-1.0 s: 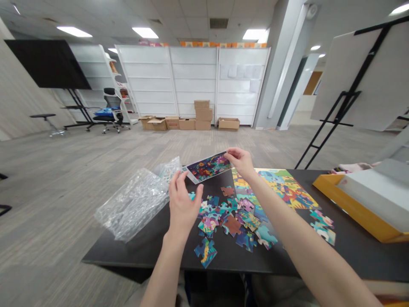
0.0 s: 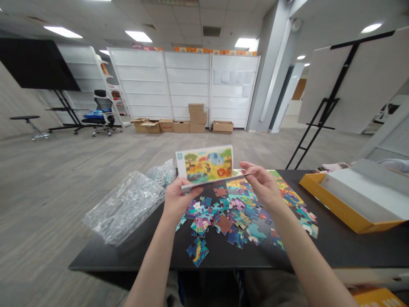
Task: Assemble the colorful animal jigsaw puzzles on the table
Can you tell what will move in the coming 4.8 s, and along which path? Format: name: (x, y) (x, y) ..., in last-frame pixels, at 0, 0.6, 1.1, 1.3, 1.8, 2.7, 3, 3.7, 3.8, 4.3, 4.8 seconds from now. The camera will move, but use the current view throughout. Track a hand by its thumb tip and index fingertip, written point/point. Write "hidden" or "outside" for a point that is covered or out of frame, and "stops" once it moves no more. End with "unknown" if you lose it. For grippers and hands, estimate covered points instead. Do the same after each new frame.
stack of puzzle picture cards: (206, 167) (210, 182) (208, 176) (204, 173) (198, 178) (189, 180) stops
left hand: (202, 189)/(194, 186) (200, 181)/(183, 167) (193, 184)/(190, 174) (201, 192)/(200, 185) (201, 193)/(194, 189) (199, 194)/(188, 194) (197, 194)/(187, 194) (197, 196)/(186, 196) (197, 196)/(186, 197) (196, 195)/(186, 194) (198, 193)/(189, 188)
right hand: (246, 176)/(246, 176) (225, 177)/(224, 177) (220, 174)/(220, 173) (215, 170)/(216, 171) (211, 177)/(212, 172) (203, 182)/(200, 177) (201, 182)/(198, 177) (201, 185)/(198, 185) (199, 186)/(197, 186) (198, 186)/(195, 183) (201, 185)/(199, 178)

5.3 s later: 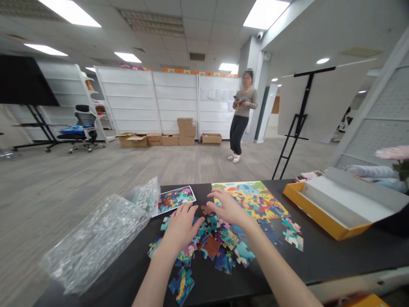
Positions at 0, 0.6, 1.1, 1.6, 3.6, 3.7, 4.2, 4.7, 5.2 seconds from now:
teal patterned puzzle piece: hidden hidden hidden hidden hidden hidden (220, 213) (214, 224) (249, 213)
left hand: (201, 217)/(198, 208) (206, 227)/(206, 219) (208, 233)/(210, 225) (203, 233)/(205, 225) (198, 235)/(195, 226) (196, 235)/(196, 224) (198, 231)/(204, 211) (209, 238)/(216, 218) (216, 254)/(218, 235)
right hand: (208, 204)/(206, 199) (216, 208)/(214, 207) (216, 214)/(214, 214) (216, 216)/(213, 215) (222, 222)/(224, 219) (222, 222)/(224, 219) (219, 218)/(219, 214) (216, 230)/(213, 220) (249, 214)/(248, 210)

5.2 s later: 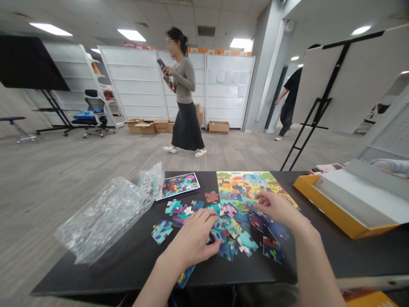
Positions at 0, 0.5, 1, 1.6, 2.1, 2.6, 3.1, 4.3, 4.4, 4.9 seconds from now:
teal patterned puzzle piece: (254, 204) (269, 201) (288, 202) (298, 212) (297, 217) stops
blue puzzle piece with yellow stripe: (186, 276) (186, 276) (186, 276) (186, 276) (186, 276) (186, 276) (186, 276) (194, 261) stops
left hand: (218, 241)/(221, 223) (218, 237)/(219, 222) (217, 235)/(216, 222) (216, 235)/(213, 221) (215, 233)/(211, 219) (215, 233)/(212, 219) (215, 231)/(213, 218) (189, 257)/(177, 251) (192, 253)/(178, 251) (190, 221)/(187, 224)
right hand: (255, 204)/(254, 200) (267, 202)/(264, 201) (285, 197)/(280, 197) (294, 202)/(292, 206) (302, 229)/(303, 227) (292, 234)/(290, 227) (293, 225)/(288, 220) (267, 218)/(267, 216) (263, 217)/(263, 216) (240, 230)/(242, 230)

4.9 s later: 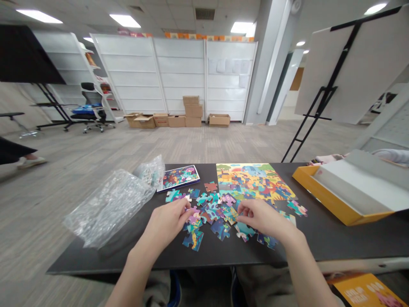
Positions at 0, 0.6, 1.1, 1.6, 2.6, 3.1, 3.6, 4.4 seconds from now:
dark blue puzzle piece: (194, 194) (194, 194) (194, 194) (195, 195) (210, 189) (227, 195) (264, 170) (251, 171)
left hand: (190, 210)/(188, 212) (155, 201)/(164, 192) (192, 197)/(195, 190) (195, 200)/(197, 191) (208, 191)/(205, 188) (224, 196)/(221, 193) (217, 201)/(218, 199) (217, 201)/(217, 199)
right hand: (238, 218)/(240, 218) (231, 204)/(232, 207) (231, 203)/(232, 207) (233, 202)/(232, 206) (228, 200)/(227, 203) (227, 199)/(226, 192) (260, 169)/(263, 169) (251, 171)/(253, 171)

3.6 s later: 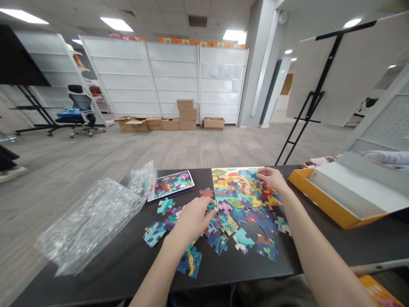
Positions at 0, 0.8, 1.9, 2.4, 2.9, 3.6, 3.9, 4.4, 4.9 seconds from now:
dark blue puzzle piece: (259, 174) (247, 175) (247, 178) (249, 177) (263, 180) (259, 183) (258, 182) (243, 180) (244, 180)
left hand: (213, 210)/(214, 207) (213, 209)/(213, 206) (212, 212)/(212, 210) (218, 214)/(216, 211) (231, 218)/(226, 203) (224, 217)/(221, 206) stops
right hand: (256, 173)/(259, 172) (247, 175)/(249, 175) (245, 177)/(247, 178) (249, 176)/(250, 178) (262, 178)/(262, 178) (259, 180)/(260, 181) (257, 181)/(260, 181) (244, 182)/(242, 180) (244, 181)/(242, 181)

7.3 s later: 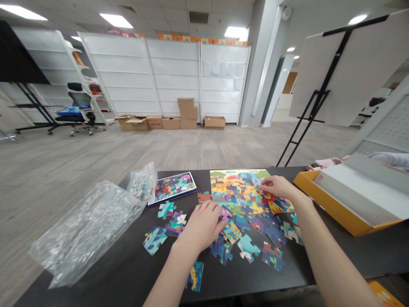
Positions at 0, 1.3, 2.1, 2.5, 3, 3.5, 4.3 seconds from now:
dark blue puzzle piece: (260, 188) (258, 188) (232, 197) (185, 191) (188, 199) (190, 202) hidden
left hand: (226, 221)/(223, 214) (225, 220)/(221, 218) (233, 205)/(228, 191) (186, 190)/(182, 183) (188, 199)/(188, 200) (190, 205)/(190, 203) (189, 210)/(190, 207)
right hand: (259, 187)/(262, 188) (261, 194)/(257, 188) (241, 200)/(242, 194) (263, 198)/(263, 199) (264, 198)/(263, 199) (265, 199)/(264, 200) (217, 195)/(216, 195)

